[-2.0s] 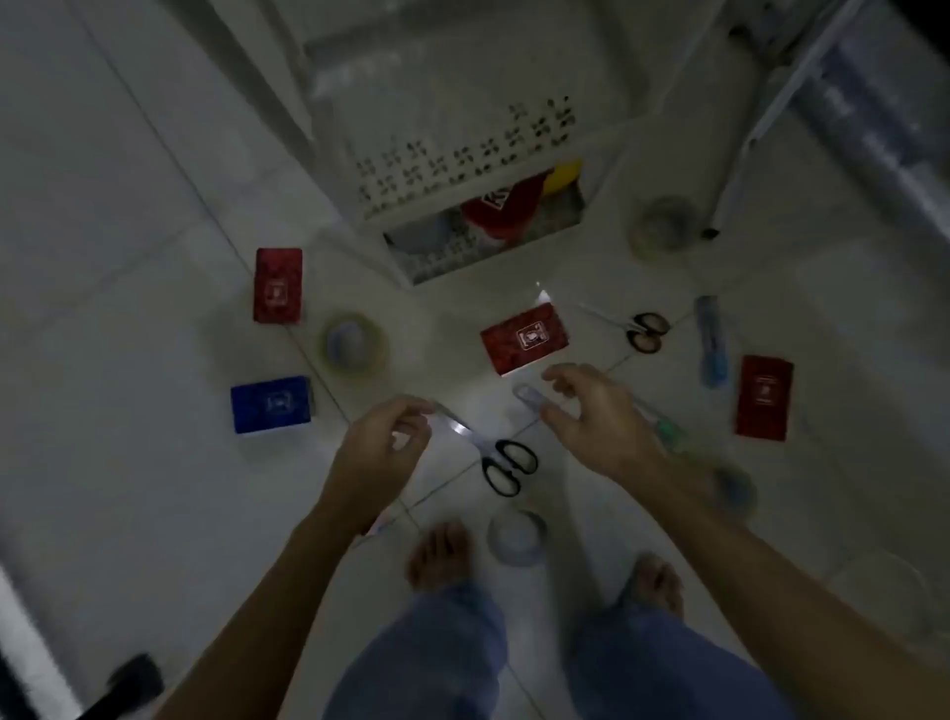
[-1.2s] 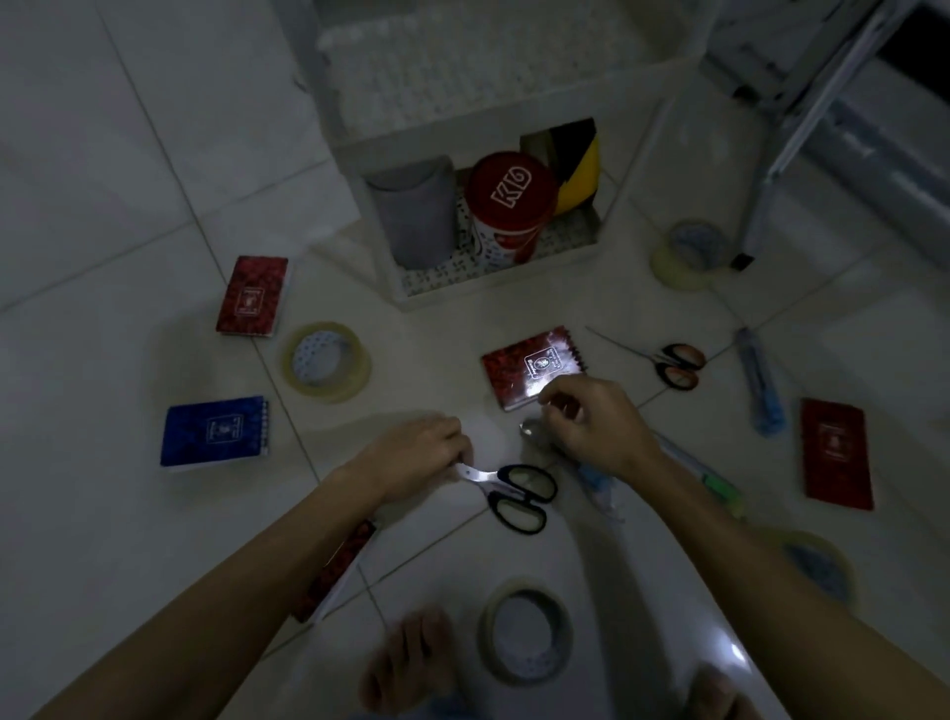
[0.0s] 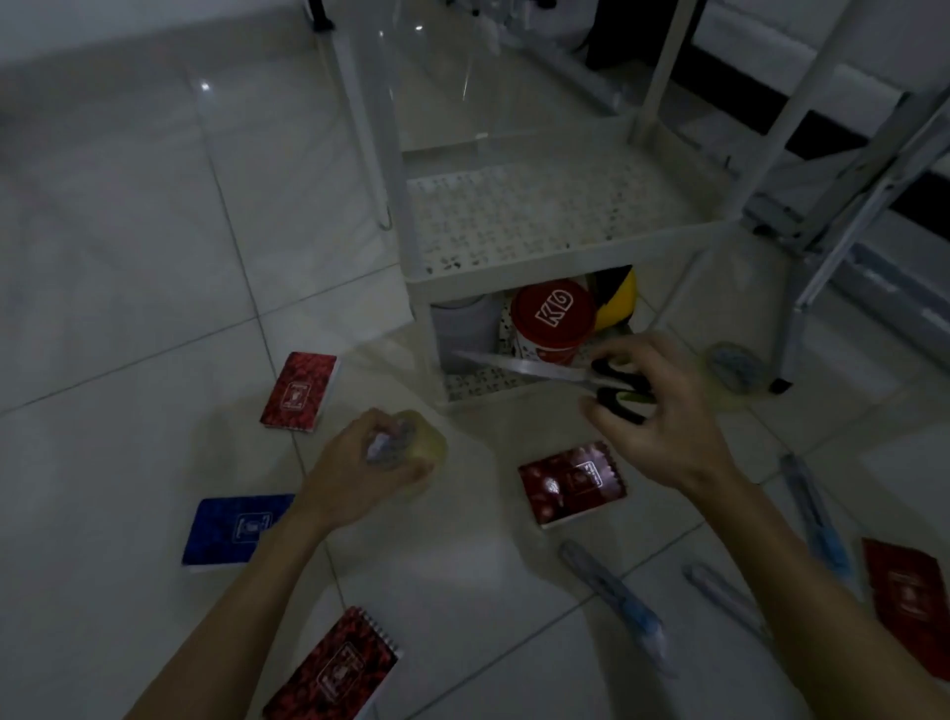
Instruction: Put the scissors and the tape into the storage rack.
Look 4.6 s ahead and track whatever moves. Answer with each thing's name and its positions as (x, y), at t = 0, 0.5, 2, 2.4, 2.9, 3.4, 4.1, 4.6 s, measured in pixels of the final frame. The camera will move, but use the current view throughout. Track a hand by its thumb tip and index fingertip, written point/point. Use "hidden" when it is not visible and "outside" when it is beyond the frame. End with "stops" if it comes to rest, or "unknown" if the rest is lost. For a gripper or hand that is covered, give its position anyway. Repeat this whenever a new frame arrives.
black and green scissors: (582, 377) (579, 214) (576, 232) (585, 226) stops
yellowish clear tape roll: (407, 447) (468, 301) (408, 202) (442, 191) stops
pale clear tape roll: outside outside outside outside outside outside (705, 505) (534, 237)
yellowish clear tape roll: outside outside outside outside outside outside (840, 629) (662, 266)
left hand: (428, 466)/(404, 438) (486, 299)/(462, 277) (477, 181)/(475, 145) (531, 348)/(538, 340) outside/(599, 717) (678, 687)/(694, 671) (651, 469)/(659, 476) (469, 232)/(464, 232)
right hand: (587, 402)/(593, 359) (576, 216)/(585, 201) (569, 228)/(569, 224) (601, 287)/(599, 275) (611, 517)/(596, 504) (786, 630)/(786, 620) (804, 622)/(854, 600) (631, 260)/(664, 197)

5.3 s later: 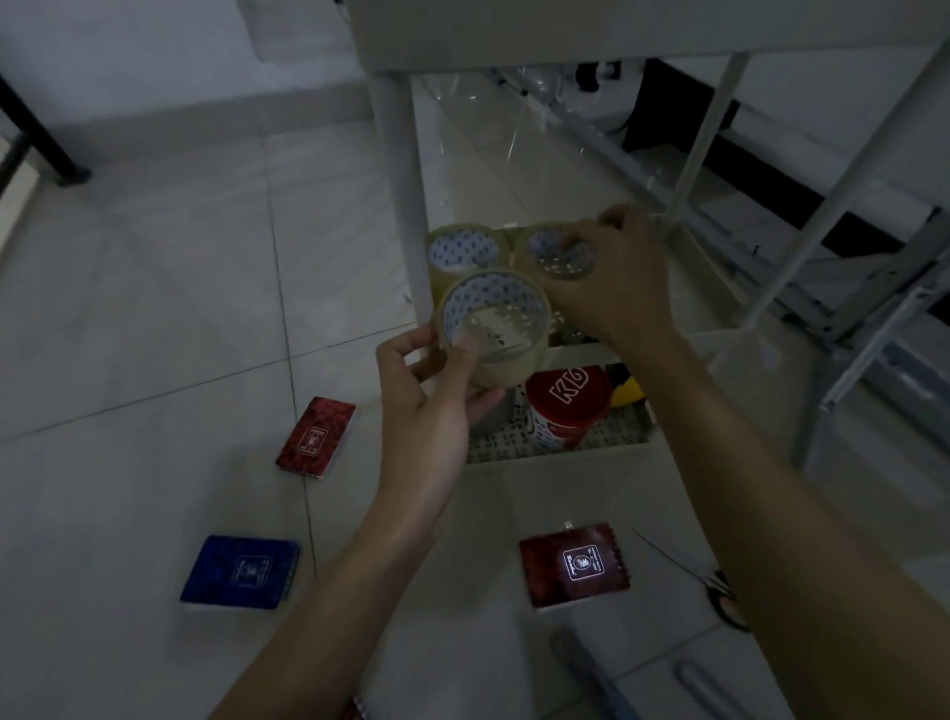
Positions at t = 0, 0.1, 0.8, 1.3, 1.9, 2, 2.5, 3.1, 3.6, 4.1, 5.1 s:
pale clear tape roll: (493, 325) (495, 327) (542, 294) (471, 232) (465, 231) stops
yellowish clear tape roll: (749, 471) (749, 471) (749, 471) (749, 471) (749, 471) (749, 471) (749, 471) (744, 467) (738, 448) (619, 247) (548, 222)
left hand: (463, 330)/(439, 326) (466, 333)/(442, 328) (505, 312)/(486, 297) (409, 339)/(420, 351) (449, 377)/(459, 390) (457, 384)/(464, 396) (600, 402)/(607, 405) (660, 451)/(662, 454) (665, 380)/(680, 386) (531, 323)/(495, 222) (536, 367)/(544, 344)
right hand: (527, 272)/(561, 251) (552, 285)/(571, 271) (587, 261)/(578, 271) (512, 208)/(511, 210) (502, 212)/(503, 206) (500, 210)/(504, 207) (670, 319)/(667, 339) (732, 493)/(731, 473) (752, 471)/(755, 453) (631, 285)/(635, 259) (631, 314)/(629, 297)

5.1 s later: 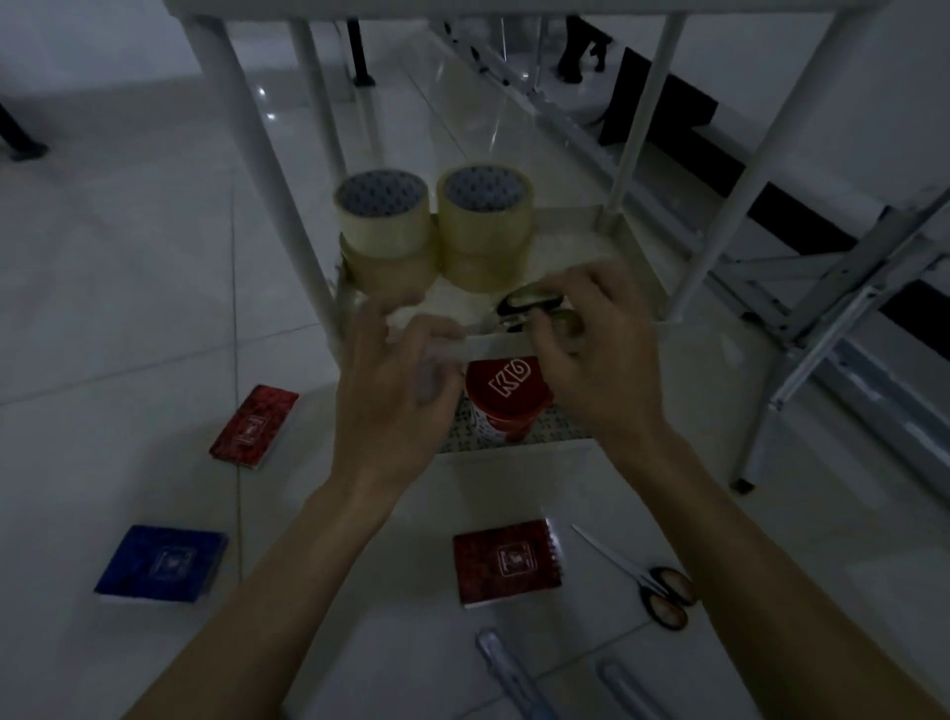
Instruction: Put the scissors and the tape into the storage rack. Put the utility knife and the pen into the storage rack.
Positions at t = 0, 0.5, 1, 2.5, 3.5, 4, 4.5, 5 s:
black and orange scissors: (649, 585) (611, 554) (600, 496) (499, 311) stops
blue utility knife in clear wrap: (514, 675) (514, 675) (514, 675) (551, 716) (638, 609) (605, 554) (589, 482) (577, 296)
green utility knife in clear wrap: (632, 690) (632, 690) (632, 690) (649, 718) (726, 587) (644, 583) (595, 489) (577, 296)
blue utility knife in clear wrap: (772, 648) (772, 648) (772, 648) (772, 648) (750, 597) (666, 592) (609, 496) (576, 294)
left hand: (446, 357)/(454, 333) (488, 559)/(505, 557) (457, 485)/(475, 483) (531, 711)/(546, 688) (621, 601)/(618, 572) (607, 522)/(631, 545) (584, 438)/(587, 453) (506, 267)/(509, 264)
right hand: (543, 304)/(544, 286) (627, 585)/(619, 560) (596, 511)/(585, 488) (617, 709)/(632, 679) (730, 615)/(729, 596) (637, 598)/(630, 556) (596, 513)/(588, 480) (566, 332)/(584, 337)

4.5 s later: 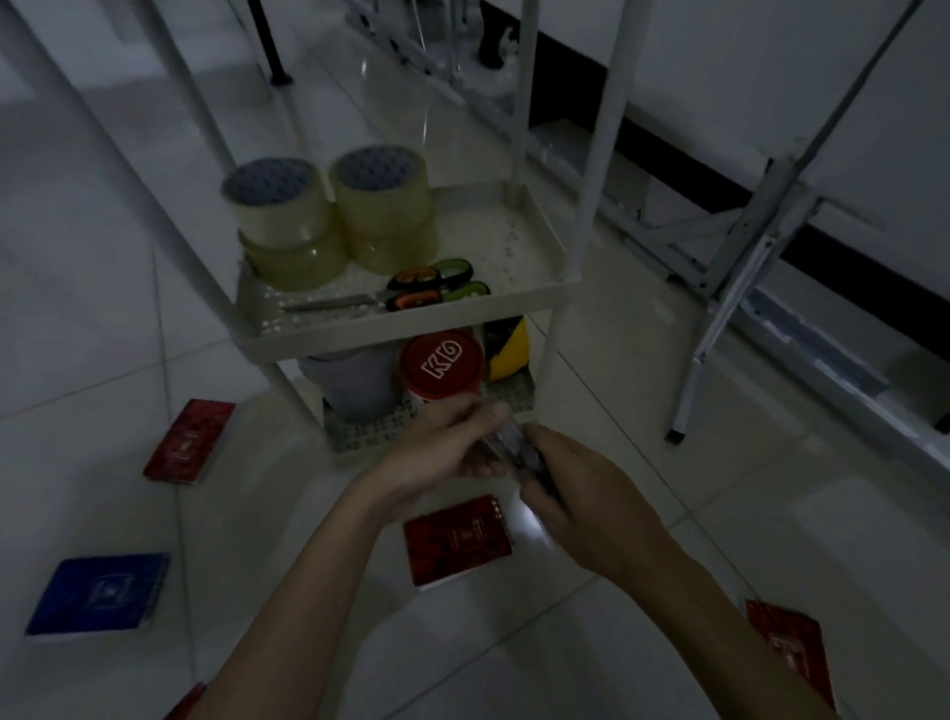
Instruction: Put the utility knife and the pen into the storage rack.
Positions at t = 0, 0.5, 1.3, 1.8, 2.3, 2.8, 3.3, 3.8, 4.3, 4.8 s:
black and green scissors: (442, 282) (442, 282) (442, 282) (442, 282) (442, 282) (442, 282) (442, 282) (442, 282) (466, 283) (454, 287)
blue utility knife in clear wrap: (512, 445) (450, 255) (453, 187) (470, 190) (449, 184) (455, 207) (478, 256) stops
green utility knife in clear wrap: (517, 450) (466, 262) (471, 196) (488, 199) (472, 195) (478, 217) (484, 262) (460, 234) (460, 234) (474, 242)
blue utility knife in clear wrap: (517, 450) (452, 256) (455, 188) (472, 191) (450, 185) (456, 207) (494, 250) stops
left hand: (502, 404)/(511, 418) (405, 244)/(408, 242) (414, 269)/(414, 275) (414, 269)/(415, 276) (416, 268)/(416, 275) (418, 271)/(415, 277) (422, 273)/(418, 281) (450, 270)/(437, 257) (445, 282)/(462, 263) (442, 290)/(451, 269)
right hand: (519, 473)/(511, 443) (467, 301)/(485, 304) (497, 221)/(478, 212) (508, 223)/(508, 217) (475, 216)/(479, 198) (497, 233)/(493, 214) (454, 215)/(465, 229) (456, 255)/(474, 240) (477, 252)/(480, 248) (455, 249)/(467, 242)

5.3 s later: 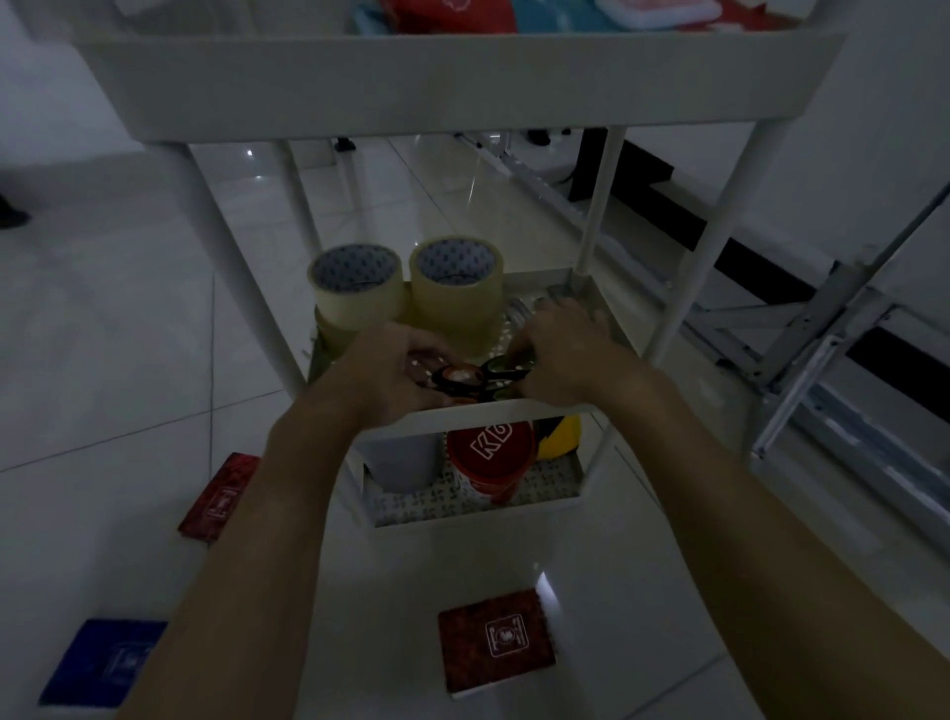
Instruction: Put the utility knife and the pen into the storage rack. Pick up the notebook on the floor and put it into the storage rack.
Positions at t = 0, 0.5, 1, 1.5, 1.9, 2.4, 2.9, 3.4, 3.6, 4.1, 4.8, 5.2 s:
black and orange scissors: (450, 379) (440, 375) (440, 373) (430, 380) stops
green utility knife in clear wrap: (522, 315) (520, 317) (527, 322) (535, 350) stops
red spiral notebook: (497, 640) (497, 640) (497, 640) (497, 640) (476, 645) (411, 673) outside outside outside outside (220, 652) (197, 667)
red spiral notebook: hidden hidden hidden outside outside outside outside outside outside outside (187, 640) (159, 652)
blue spiral notebook: (101, 662) (101, 662) (101, 662) (101, 662) (101, 662) (101, 662) (101, 662) (101, 662) (101, 662) (101, 662) (143, 656) (164, 703)
left hand: (448, 405)/(453, 365) (461, 368)/(461, 357) (478, 380)/(468, 363) (440, 549)/(443, 542) (379, 662)/(392, 658) outside outside outside outside outside (149, 671)/(80, 639) (149, 693)/(110, 698)
right hand: (507, 375)/(508, 354) (521, 338)/(512, 333) (532, 355)/(550, 360) (474, 487)/(473, 506) (469, 687)/(463, 588) outside/(401, 612) outside/(303, 695) outside outside outside (259, 645)/(252, 634) (239, 653)/(241, 641)

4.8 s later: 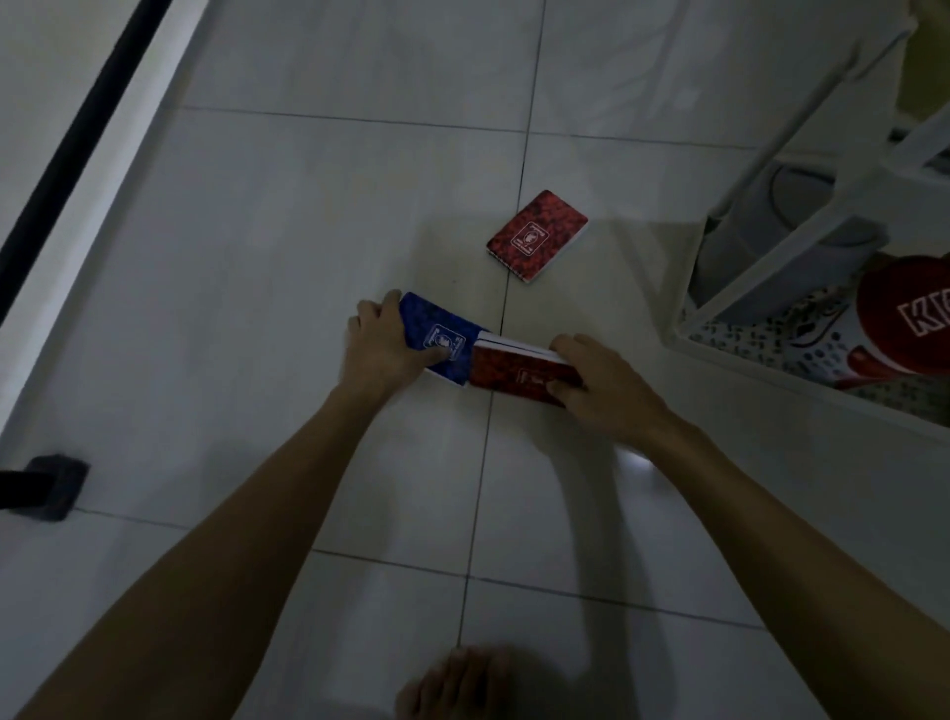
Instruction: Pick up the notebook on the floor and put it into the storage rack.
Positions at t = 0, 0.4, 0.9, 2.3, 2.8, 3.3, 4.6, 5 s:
red spiral notebook: (522, 373) (511, 375) (499, 407) (542, 399) (612, 404) hidden hidden hidden
red spiral notebook: (522, 350) (511, 349) (495, 398) (543, 391) (618, 376) hidden hidden hidden
blue spiral notebook: (438, 338) (456, 384) (459, 389) (540, 381) (613, 363) hidden hidden hidden
left hand: (447, 353)/(397, 300) (450, 370)/(423, 357) (448, 370)/(445, 353) (518, 402)/(523, 379) (575, 398)/(572, 365) unknown
right hand: (552, 385)/(555, 374) (545, 384)/(553, 375) (519, 406)/(545, 365) (561, 405)/(565, 385) (643, 404)/(651, 368) unknown

